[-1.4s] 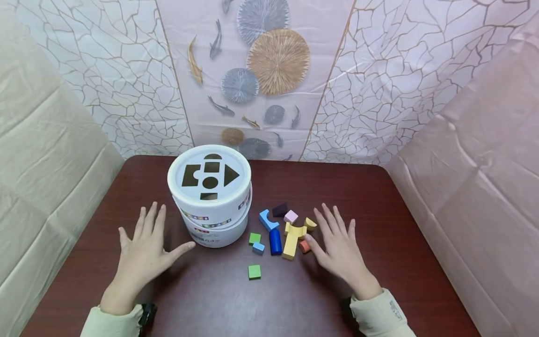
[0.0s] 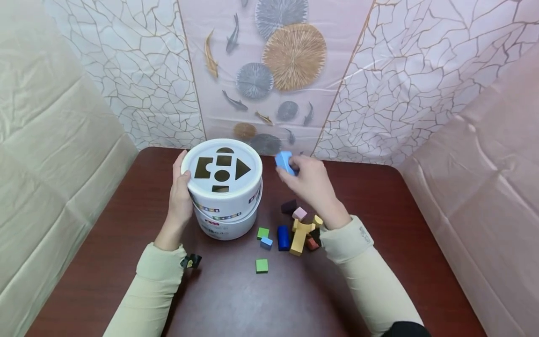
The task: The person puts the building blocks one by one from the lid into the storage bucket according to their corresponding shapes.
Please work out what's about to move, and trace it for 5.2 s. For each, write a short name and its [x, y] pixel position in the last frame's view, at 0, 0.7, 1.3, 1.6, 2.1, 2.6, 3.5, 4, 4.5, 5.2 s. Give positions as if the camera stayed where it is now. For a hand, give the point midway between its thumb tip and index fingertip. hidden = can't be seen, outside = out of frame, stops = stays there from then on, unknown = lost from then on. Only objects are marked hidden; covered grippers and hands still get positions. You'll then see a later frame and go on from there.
light blue arch block: [284, 163] [201, 167] hidden hidden hidden hidden hidden hidden hidden hidden
dark purple triangular block: [289, 207] [289, 207] [289, 207] [289, 207] [289, 207] [287, 207] [245, 150] [241, 166] [248, 170] [242, 166]
right hand: [287, 174] [205, 169] [206, 172] [218, 166] [279, 179] [291, 209] [246, 151] [241, 164] [248, 172] [245, 164]

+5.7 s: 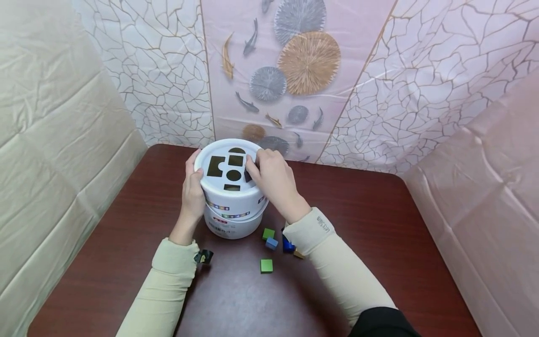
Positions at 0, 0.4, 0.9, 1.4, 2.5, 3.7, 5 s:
dark purple triangular block: [250, 173] [251, 158] [250, 162] [251, 169] hidden hidden hidden
yellow semicircle block: hidden hidden hidden hidden hidden [329, 227] [329, 201]
right hand: [260, 164] [255, 157] [252, 162] [252, 171] [285, 198] [337, 219] [331, 201]

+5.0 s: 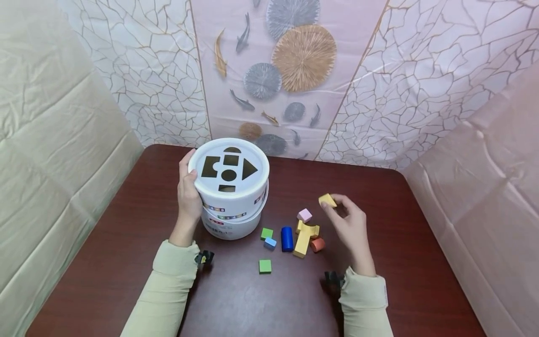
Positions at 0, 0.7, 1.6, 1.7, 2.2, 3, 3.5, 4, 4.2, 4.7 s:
yellow semicircle block: [327, 200] [227, 149] [231, 138] [232, 142] [232, 147] [229, 150] hidden hidden hidden hidden
right hand: [329, 200] [221, 149] [234, 139] [236, 141] [235, 146] [235, 144] [239, 145] [271, 168] [277, 191] [288, 232]

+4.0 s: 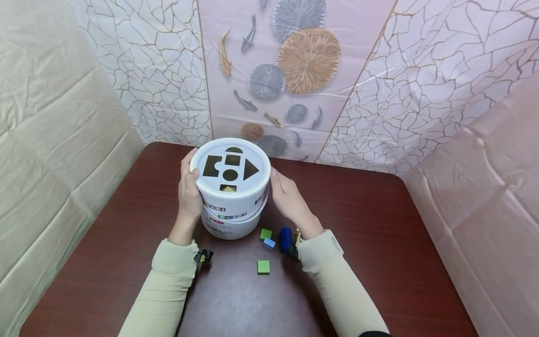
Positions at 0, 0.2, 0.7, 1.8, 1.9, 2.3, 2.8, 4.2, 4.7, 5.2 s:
dark blue cylinder block: [286, 240] [286, 240] [289, 239] [284, 240] [282, 237] [287, 211] [245, 160] [232, 162] [233, 161] hidden
right hand: [273, 169] [278, 192] [288, 233] [284, 238] [282, 236] [286, 216] [238, 164] [230, 166] stops

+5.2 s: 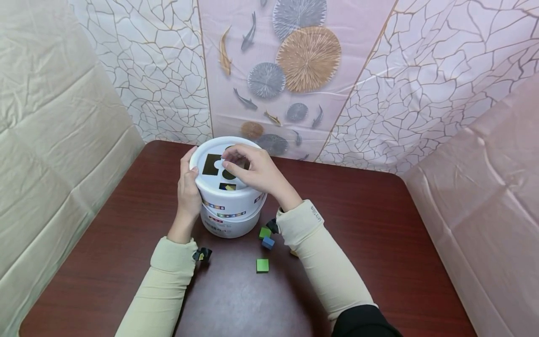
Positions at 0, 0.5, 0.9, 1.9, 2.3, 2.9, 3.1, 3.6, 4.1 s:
small light blue rectangular block: [268, 242] [268, 242] [268, 242] [269, 240] [260, 231] [221, 164] [217, 174] stops
right hand: [230, 162] [231, 161] [249, 163] [272, 241] [264, 234] [226, 169] [218, 173] [224, 177] [220, 176]

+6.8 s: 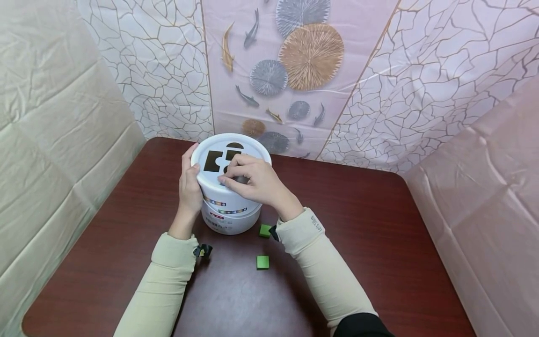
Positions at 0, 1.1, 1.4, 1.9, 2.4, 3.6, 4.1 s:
green square block: [263, 262] [263, 262] [263, 262] [263, 262] [259, 264] [241, 242] [215, 164]
right hand: [229, 183] [244, 180] [259, 204] [265, 262] [265, 264] [245, 244] [220, 169]

